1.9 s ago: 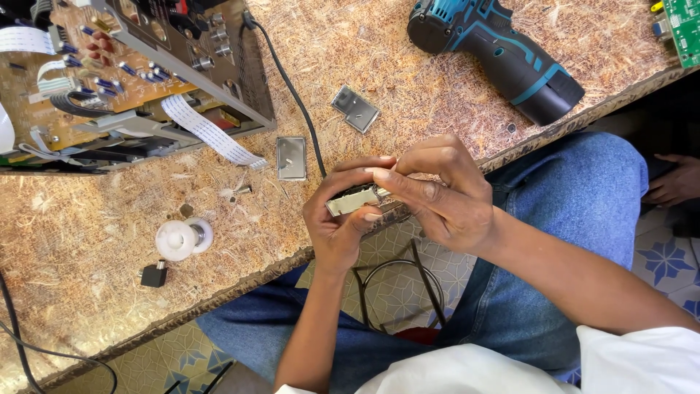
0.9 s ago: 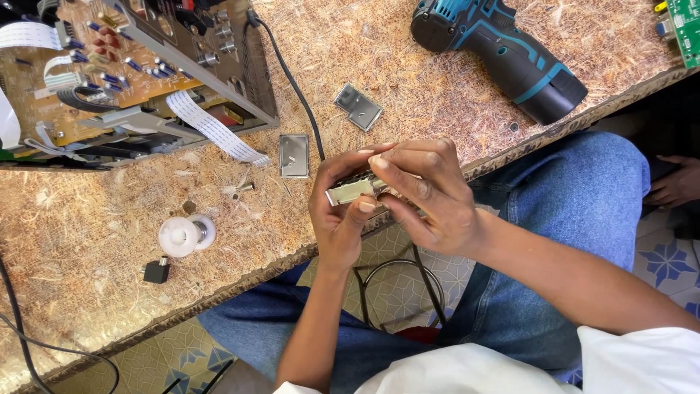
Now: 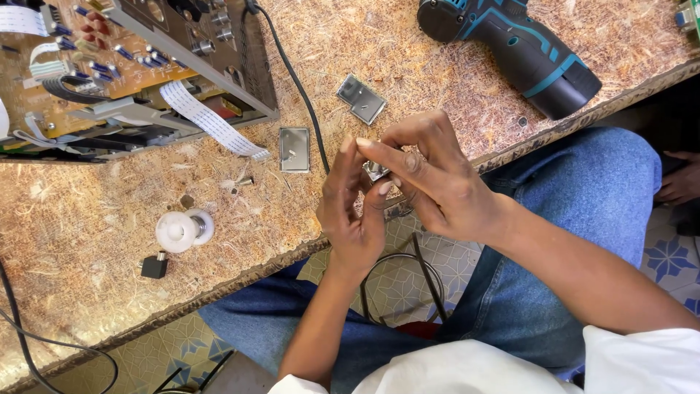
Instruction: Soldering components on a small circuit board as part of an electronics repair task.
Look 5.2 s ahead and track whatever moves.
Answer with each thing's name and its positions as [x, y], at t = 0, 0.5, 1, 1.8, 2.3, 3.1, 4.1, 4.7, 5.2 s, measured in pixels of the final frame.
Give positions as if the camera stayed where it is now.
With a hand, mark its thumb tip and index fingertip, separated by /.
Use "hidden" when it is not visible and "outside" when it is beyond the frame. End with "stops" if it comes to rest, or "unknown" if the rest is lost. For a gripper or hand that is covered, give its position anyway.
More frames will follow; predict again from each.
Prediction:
small green circuit board with metal frame and connectors: [375, 172] [384, 181] [394, 174] [389, 183] [386, 182] [392, 188] [394, 181] [393, 187] [391, 182]
left hand: [379, 183]/[346, 151] [389, 193]/[365, 171] [395, 195]/[378, 179] [401, 196]/[369, 178] [400, 194]/[372, 174] [398, 195]/[381, 174] [396, 194]/[380, 171] [398, 194]/[386, 171] [391, 188]/[372, 161]
right hand: [397, 166]/[371, 143] [407, 179]/[377, 151] [402, 177]/[378, 155] [392, 179]/[383, 165] [390, 178]/[382, 167] [400, 186]/[382, 171] [401, 184]/[388, 163] [405, 188]/[388, 168] [414, 181]/[384, 156]

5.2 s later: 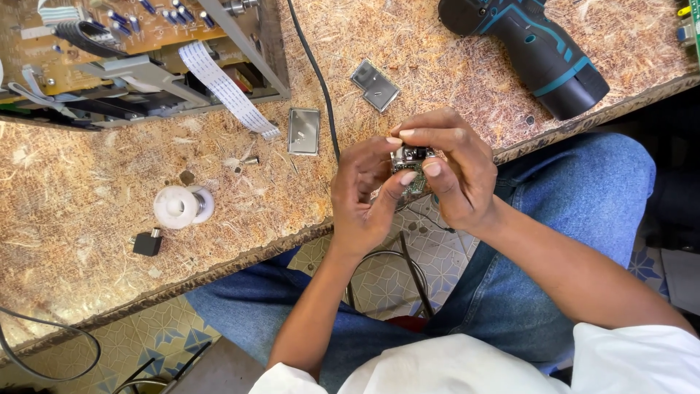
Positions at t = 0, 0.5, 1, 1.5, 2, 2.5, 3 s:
small green circuit board with metal frame and connectors: [411, 164] [402, 171] [411, 181] [413, 183] [412, 176] [386, 169] [365, 186]
left hand: [409, 172]/[394, 142] [405, 170]/[381, 134] [412, 187]/[390, 157] [409, 182]/[393, 153] [408, 180]/[387, 150] [383, 163]/[349, 133] [368, 183]/[333, 145]
right hand: [437, 163]/[406, 137] [436, 161]/[408, 135] [433, 182]/[402, 147] [434, 180]/[404, 150] [440, 173]/[410, 143] [441, 168]/[412, 134] [426, 170]/[404, 134]

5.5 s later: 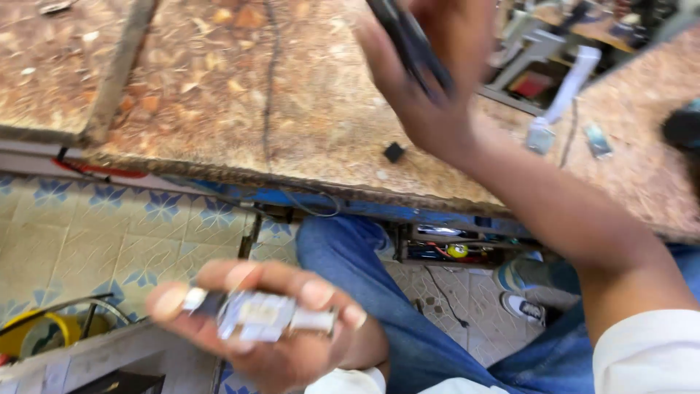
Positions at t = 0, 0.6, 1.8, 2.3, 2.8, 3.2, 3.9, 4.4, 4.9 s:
small green circuit board with metal frame and connectors: [258, 315] [480, 147] [490, 106] [493, 108] [496, 110] [526, 119] [561, 145] [567, 149] [565, 152]
soldering iron: [410, 44] [601, 155] [554, 156] [554, 157] [552, 156] [612, 151] outside outside outside
left hand: [237, 338]/[173, 304] [464, 152]/[431, 124] [485, 107]/[466, 86] [489, 110]/[469, 88] [493, 114]/[472, 92] [520, 125]/[505, 101] [548, 158]/[551, 131] [562, 168]/[566, 139] [566, 169]/[570, 140]
right hand: [366, 29]/outside [636, 176]/[623, 163] [570, 163]/[560, 156] [569, 163]/[559, 157] [569, 164]/[558, 157] [635, 160]/[630, 152] outside outside outside

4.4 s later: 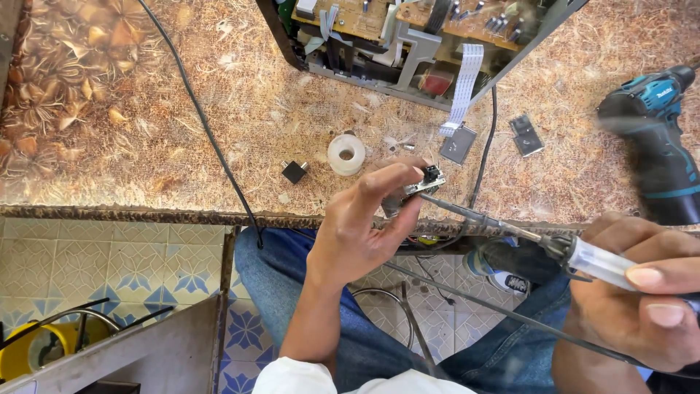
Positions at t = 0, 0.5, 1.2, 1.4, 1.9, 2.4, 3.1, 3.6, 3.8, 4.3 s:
small green circuit board with metal frame and connectors: [419, 186] [417, 190] [417, 193] [420, 192] [423, 195] [423, 194] [427, 198] [428, 199] stops
soldering iron: [593, 259] [587, 257] [606, 268] [606, 266] [600, 263] [608, 273] [600, 269] [598, 266] stops
left hand: [422, 204]/[411, 178] [425, 205]/[414, 179] [425, 208]/[414, 181] [429, 209]/[418, 182] [433, 212]/[423, 181] [432, 211]/[423, 186] [435, 216]/[424, 188] stops
right hand: [663, 304]/[633, 280] [653, 298]/[628, 276] [669, 320]/[644, 292] [674, 321]/[646, 291] [666, 312]/[638, 281] [671, 328]/[643, 296] [658, 319]/[639, 294] [654, 316]/[638, 289] [660, 317]/[638, 289] [663, 310]/[638, 282]

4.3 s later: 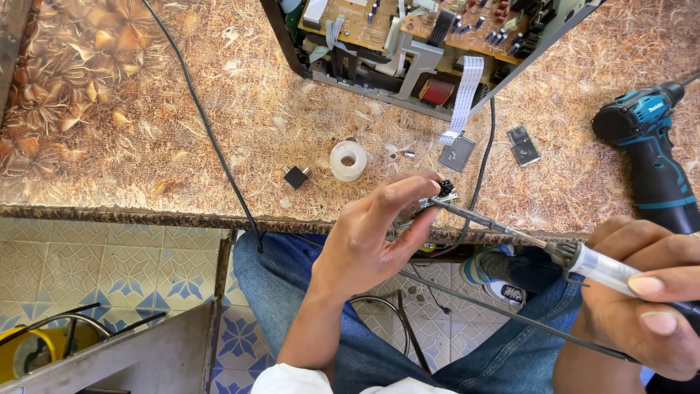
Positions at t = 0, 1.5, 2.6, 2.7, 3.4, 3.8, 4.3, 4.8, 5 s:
small green circuit board with metal frame and connectors: [434, 199] [444, 195] [453, 183] [453, 183] [454, 183] [454, 183] [457, 184] [459, 184] [453, 179]
soldering iron: [597, 267] [603, 259] [602, 269] [602, 269] [600, 272] [603, 278] [603, 274] [601, 274] [609, 279]
left hand: [438, 219]/[429, 192] [439, 216]/[437, 194] [434, 201]/[446, 191] [434, 201]/[446, 192] [435, 204]/[445, 190] [435, 201]/[446, 192] [443, 204]/[450, 194] [438, 202]/[451, 193] [430, 197]/[445, 186]
right hand: [659, 314]/[634, 286] [670, 301]/[647, 273] [669, 308]/[641, 284] [669, 307]/[640, 284] [670, 314]/[641, 288] [674, 322]/[644, 292] [672, 315]/[644, 290] [671, 315]/[642, 293] [679, 326]/[651, 296]

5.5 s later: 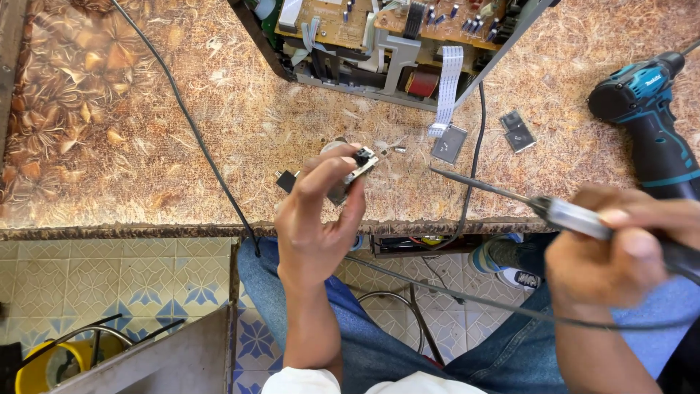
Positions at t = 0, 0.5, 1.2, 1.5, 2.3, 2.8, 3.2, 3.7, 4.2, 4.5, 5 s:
small green circuit board with metal frame and connectors: [355, 171] [343, 168] [348, 168] [349, 168] [359, 170] [408, 169] [417, 165] [421, 166] [415, 178] [418, 182] [420, 186]
soldering iron: [574, 218] [447, 166] [444, 165] [444, 164] [480, 159] [584, 251] [572, 248] [566, 250] [595, 275] [587, 300] [559, 313]
left hand: [361, 178]/[347, 167] [349, 177]/[327, 167] [355, 178]/[334, 168] [356, 177]/[335, 166] [365, 179]/[350, 167] [406, 185]/[401, 171] [408, 187]/[414, 175] [410, 190]/[415, 177] [415, 192]/[410, 178] [414, 196]/[410, 183] [417, 203]/[413, 187]
right hand: [632, 232]/[623, 237] [466, 164]/[461, 164] [463, 166]/[456, 162] [463, 166]/[455, 161] [501, 155]/[498, 158] [646, 287]/[608, 280] [625, 283]/[608, 271] [617, 282]/[621, 260] [657, 322]/[640, 290] [643, 353]/[619, 336] [564, 354]/[567, 358]

